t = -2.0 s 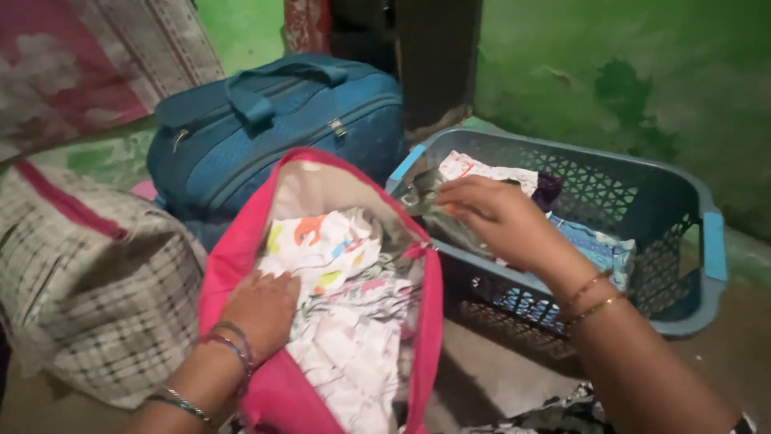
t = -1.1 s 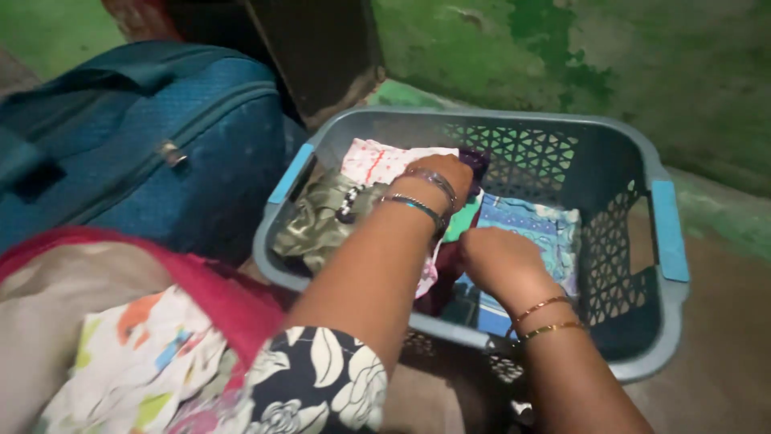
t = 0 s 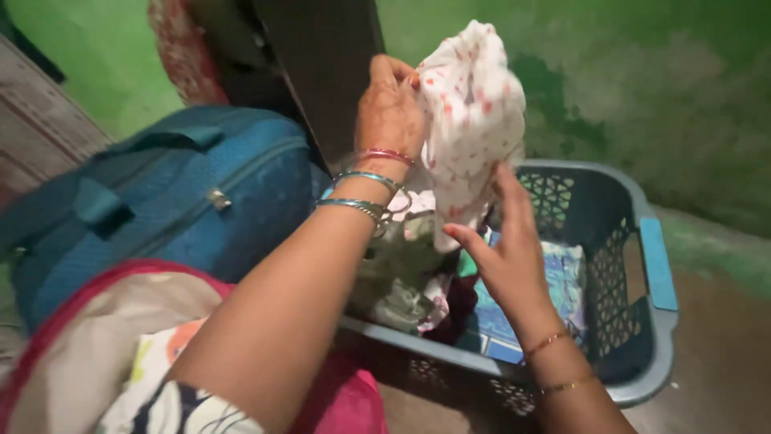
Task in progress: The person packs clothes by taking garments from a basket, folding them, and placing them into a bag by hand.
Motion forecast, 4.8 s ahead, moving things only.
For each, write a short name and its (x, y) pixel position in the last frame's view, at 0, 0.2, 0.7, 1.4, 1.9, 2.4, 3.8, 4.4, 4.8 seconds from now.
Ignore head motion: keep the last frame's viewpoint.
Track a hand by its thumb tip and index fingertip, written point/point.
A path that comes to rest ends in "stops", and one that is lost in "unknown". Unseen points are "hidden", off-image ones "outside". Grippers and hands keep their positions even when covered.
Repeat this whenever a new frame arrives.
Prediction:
white dress with orange dots: (472, 127) (409, 224) (241, 308) outside outside (45, 244) (70, 202) (13, 317) outside
left hand: (409, 77)/(406, 74) (386, 103)/(389, 105) outside/(2, 113) unknown
right hand: (449, 226)/(505, 169) (447, 230)/(484, 173) (183, 208)/(161, 191) outside outside (197, 119)/(213, 147) outside unknown

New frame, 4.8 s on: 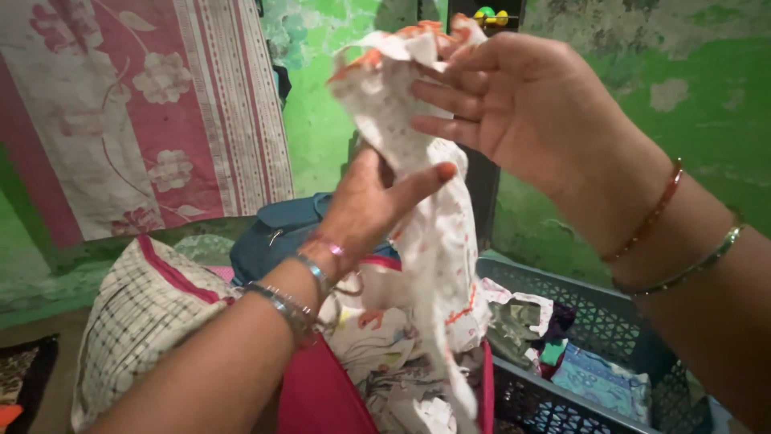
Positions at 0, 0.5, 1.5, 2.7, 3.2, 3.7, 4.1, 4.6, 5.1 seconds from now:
white dress with orange dots: (428, 205) (430, 236) (457, 300) (431, 253) (439, 279) (414, 260) (405, 269) (330, 294) (326, 337)
pink zippered bag: (379, 362) (379, 362) (379, 362) (379, 362) (379, 362) (379, 362) (379, 362) (374, 390) (331, 349)
left hand: (432, 168)/(411, 122) (404, 161)/(425, 163) (392, 268)/(404, 233) (404, 184)/(388, 185) (386, 218)/(369, 213) (381, 202)/(400, 207) (370, 236)/(390, 241) (299, 312)/(298, 309) (280, 322)/(284, 326)
right hand: (476, 50)/(445, 55) (503, 182)/(444, 180) (489, 216)/(476, 185) (501, 164)/(450, 149) (457, 206)/(464, 192) (437, 168)/(403, 162) (415, 304)/(388, 230) (380, 301)/(345, 273) (342, 400)/(312, 356)

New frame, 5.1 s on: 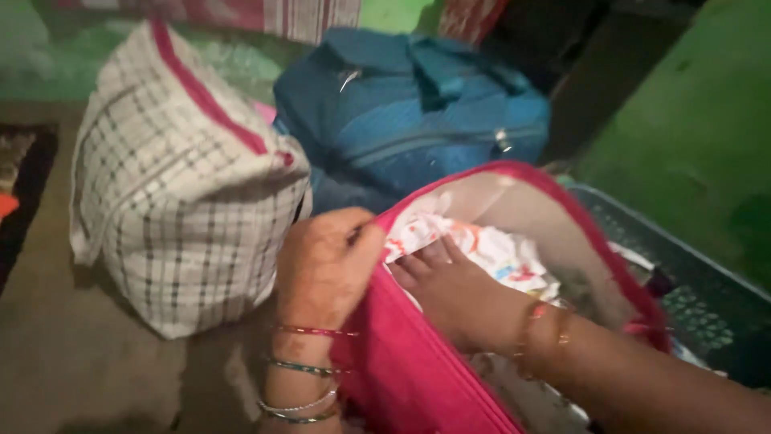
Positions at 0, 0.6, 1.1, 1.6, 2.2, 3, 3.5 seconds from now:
pink zippered bag: (494, 313) (401, 343) (372, 339) (416, 345) (351, 362) (436, 345) (492, 332)
left hand: (379, 221)/(377, 225) (382, 237)/(388, 240) (381, 254)/(393, 256) (436, 322)/(377, 265) (407, 270)/(425, 295) (388, 286)/(409, 298) (365, 288)/(383, 295)
right hand: (412, 321)/(387, 262) (381, 319)/(381, 297) (388, 288)/(389, 284) (380, 310)/(382, 286) (373, 327)/(372, 291) (387, 336)/(374, 276) (457, 328)/(456, 246)

